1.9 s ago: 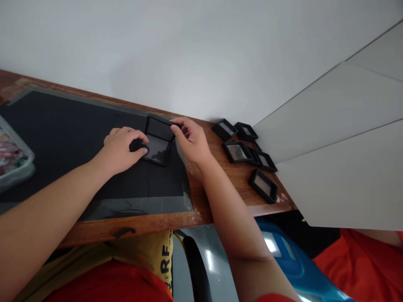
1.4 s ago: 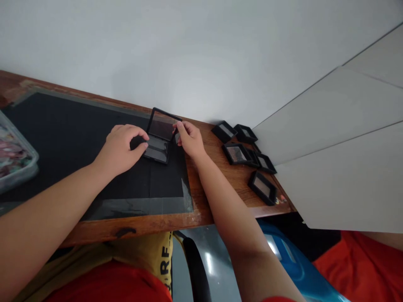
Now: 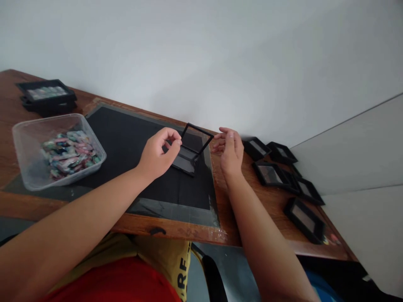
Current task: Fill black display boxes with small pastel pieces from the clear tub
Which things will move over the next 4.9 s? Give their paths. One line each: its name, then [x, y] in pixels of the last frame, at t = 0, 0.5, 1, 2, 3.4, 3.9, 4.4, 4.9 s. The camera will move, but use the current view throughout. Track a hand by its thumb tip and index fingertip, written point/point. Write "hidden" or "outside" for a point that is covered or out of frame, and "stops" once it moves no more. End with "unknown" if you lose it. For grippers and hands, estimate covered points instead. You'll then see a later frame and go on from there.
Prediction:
small pastel blue nail piece: hidden hidden hidden hidden hidden hidden [155, 149] [168, 146]
left hand: [177, 141]/[179, 142] [174, 141]/[175, 139] [175, 144]/[176, 140] [193, 159]/[195, 162] unknown
right hand: [230, 129]/[218, 130] [230, 129]/[221, 128] [229, 130]/[220, 128] [228, 144]/[228, 136] [213, 144]/[210, 142] [206, 147]/[203, 146] [189, 159]/[187, 155] [192, 156]/[185, 154]

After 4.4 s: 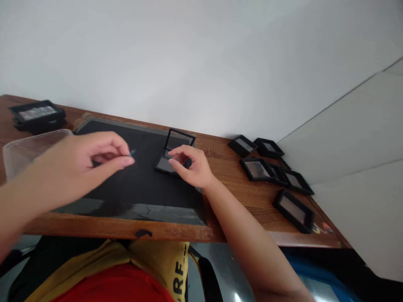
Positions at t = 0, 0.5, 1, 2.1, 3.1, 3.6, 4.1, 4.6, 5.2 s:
small patterned nail piece: hidden [172, 157] [176, 156] [177, 159] [175, 162] [175, 161] [175, 164] [174, 164] [180, 168]
small pastel blue nail piece: [132, 154] [148, 150] [159, 148] [158, 149] [160, 152] [160, 151] [160, 154] [162, 157] [164, 158]
left hand: [133, 163]/[126, 159] [176, 158]/[169, 158] [164, 149]/[158, 150] [159, 151]/[159, 147] [164, 153]/[160, 150] [163, 153]/[160, 150] [163, 155]/[163, 151] [164, 157]/[166, 156] [163, 158]/[163, 158]
right hand: [170, 161]/[169, 157] [172, 157]/[167, 156] [177, 155]/[174, 154] [181, 164]/[173, 156] [178, 161]/[173, 155] [179, 163]/[174, 156] [178, 164]/[175, 165] [175, 165]/[175, 165] [177, 161]/[179, 164]

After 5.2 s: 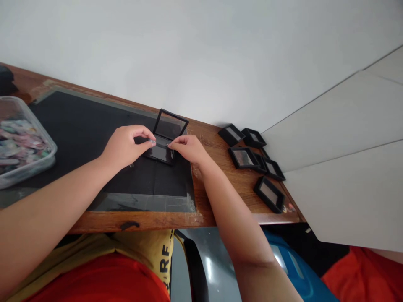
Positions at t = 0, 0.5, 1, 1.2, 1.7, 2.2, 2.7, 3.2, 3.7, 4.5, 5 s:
small patterned nail piece: [171, 153] [171, 144] [172, 142] [171, 143] [168, 144] hidden hidden hidden hidden hidden hidden
small pastel blue nail piece: [154, 141] [154, 141] [154, 142] [154, 142] [154, 143] [154, 145] [155, 146] [167, 142] [165, 144] hidden hidden
small pastel nail piece: [140, 153] [140, 153] [140, 153] [140, 153] [140, 153] [140, 153] [140, 153] [140, 153] [140, 152] [156, 143] [155, 150]
left hand: [153, 142]/[153, 142] [154, 142]/[150, 141] [154, 142]/[149, 144] [154, 143]/[149, 144] [153, 143]/[151, 144] [152, 143]/[154, 136] [150, 145]/[156, 142] [145, 143]/[142, 140] [141, 155]/[141, 149] [152, 142]/[148, 145] [157, 139]/[151, 149]
right hand: [168, 145]/[170, 149] [171, 144]/[175, 145] [172, 144]/[175, 145] [173, 144]/[174, 146] [169, 145]/[171, 150] [152, 147]/[157, 146] [151, 150]/[154, 148] [166, 145]/[165, 139] [164, 146]/[164, 139] [161, 145]/[156, 143] [150, 158]/[155, 159]

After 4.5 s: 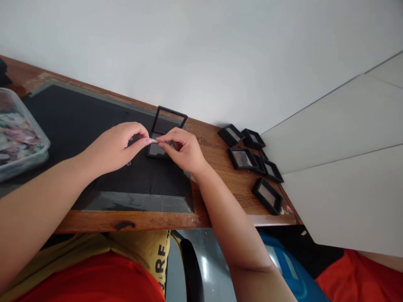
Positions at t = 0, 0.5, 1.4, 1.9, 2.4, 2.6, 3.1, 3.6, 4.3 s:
small pastel nail piece: [154, 141] [153, 148] [167, 144] [163, 143] stops
small pale pink nail piece: [128, 163] [128, 163] [128, 163] [124, 152] [132, 149] [135, 148] [142, 146] [145, 143] [155, 145]
left hand: [150, 139]/[146, 143] [155, 137]/[149, 147] [144, 143]/[133, 138] [133, 157]/[133, 149] [132, 145]/[133, 138] [141, 143]/[137, 132] [141, 151]/[140, 146] [144, 142]/[142, 144] [155, 139]/[157, 142]
right hand: [159, 143]/[155, 141] [148, 156]/[153, 157] [168, 150]/[174, 145] [167, 150]/[173, 145] [169, 148]/[174, 142] [162, 149]/[167, 143] [162, 149]/[165, 136] [159, 150]/[162, 142] [152, 151]/[155, 151]

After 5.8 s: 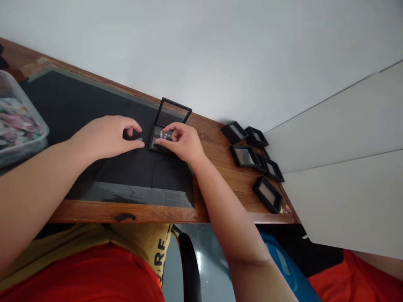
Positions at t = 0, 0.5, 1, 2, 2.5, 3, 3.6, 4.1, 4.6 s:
small glossy nail piece: [139, 139] hidden hidden [141, 143] [142, 141] [146, 138] [158, 137] [158, 141] [163, 139]
left hand: [144, 142]/[139, 134] [141, 138]/[137, 142] [143, 137]/[131, 142] [144, 148]/[137, 139] [144, 144]/[143, 139] [147, 138]/[140, 139] [156, 134]/[153, 140] [161, 140]/[154, 147] [154, 124]/[147, 132]
right hand: [155, 141]/[163, 134] [153, 140]/[161, 137] [175, 113]/[173, 132] [177, 115]/[181, 126] [173, 120]/[180, 128] [171, 121]/[178, 128] [154, 141]/[155, 136] [154, 149]/[160, 141] [159, 141]/[164, 135]

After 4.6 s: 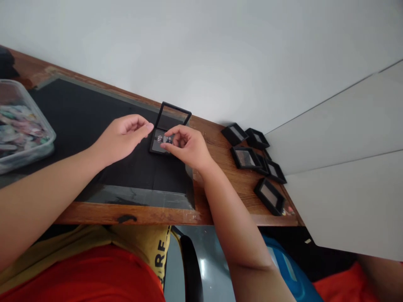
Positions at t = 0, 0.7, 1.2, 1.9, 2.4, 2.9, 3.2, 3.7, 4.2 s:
small glossy nail piece: [164, 142] [166, 146] [164, 149] stops
left hand: [154, 127]/[148, 136] [153, 126]/[148, 136] [153, 127]/[148, 138] [152, 128]/[149, 139] [154, 137]/[149, 144] [155, 142]/[150, 143] [155, 147]/[149, 145] [156, 153]/[151, 148] [155, 152]/[148, 152]
right hand: [160, 144]/[164, 138] [162, 149]/[167, 146] [160, 153]/[163, 151] [170, 146]/[166, 136] [163, 151]/[162, 140] [161, 152]/[159, 140] [162, 155]/[163, 139] [164, 154]/[160, 142] [172, 148]/[168, 143]

